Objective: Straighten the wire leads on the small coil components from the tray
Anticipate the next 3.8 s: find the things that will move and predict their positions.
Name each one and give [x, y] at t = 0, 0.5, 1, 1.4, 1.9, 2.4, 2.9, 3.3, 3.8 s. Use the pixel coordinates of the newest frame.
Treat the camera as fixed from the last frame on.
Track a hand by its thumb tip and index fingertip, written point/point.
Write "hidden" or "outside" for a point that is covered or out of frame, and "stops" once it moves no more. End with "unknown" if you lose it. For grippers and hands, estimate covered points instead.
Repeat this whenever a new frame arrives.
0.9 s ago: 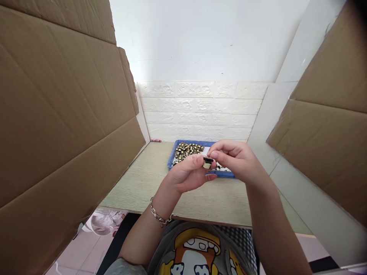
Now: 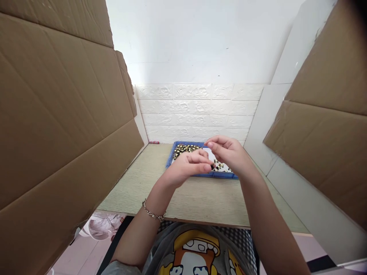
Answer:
small black and yellow coil component: [213, 165] [197, 130] [201, 136] [202, 138] [201, 140] [202, 140] [203, 142] [207, 144] [212, 154]
left hand: [214, 167]/[215, 166] [196, 134]/[197, 130] [197, 138]/[203, 136] [199, 140]/[201, 138] [201, 142]/[200, 138] [203, 142]/[202, 139] [206, 143]/[203, 141] [209, 144]/[206, 142] [219, 156]/[212, 150]
right hand: [207, 142]/[205, 147] [206, 133]/[202, 141] [203, 137]/[200, 143] [202, 141]/[204, 146] [215, 135]/[211, 136] [210, 136]/[205, 139] [210, 137]/[209, 140] [212, 138]/[212, 146] [224, 145]/[226, 160]

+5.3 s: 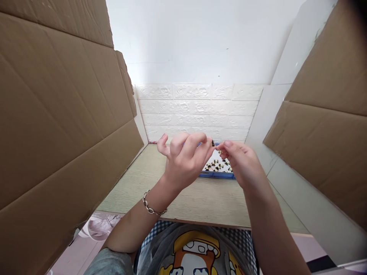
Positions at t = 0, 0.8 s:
right hand: [224, 141]/[217, 149] [213, 152]/[216, 160]

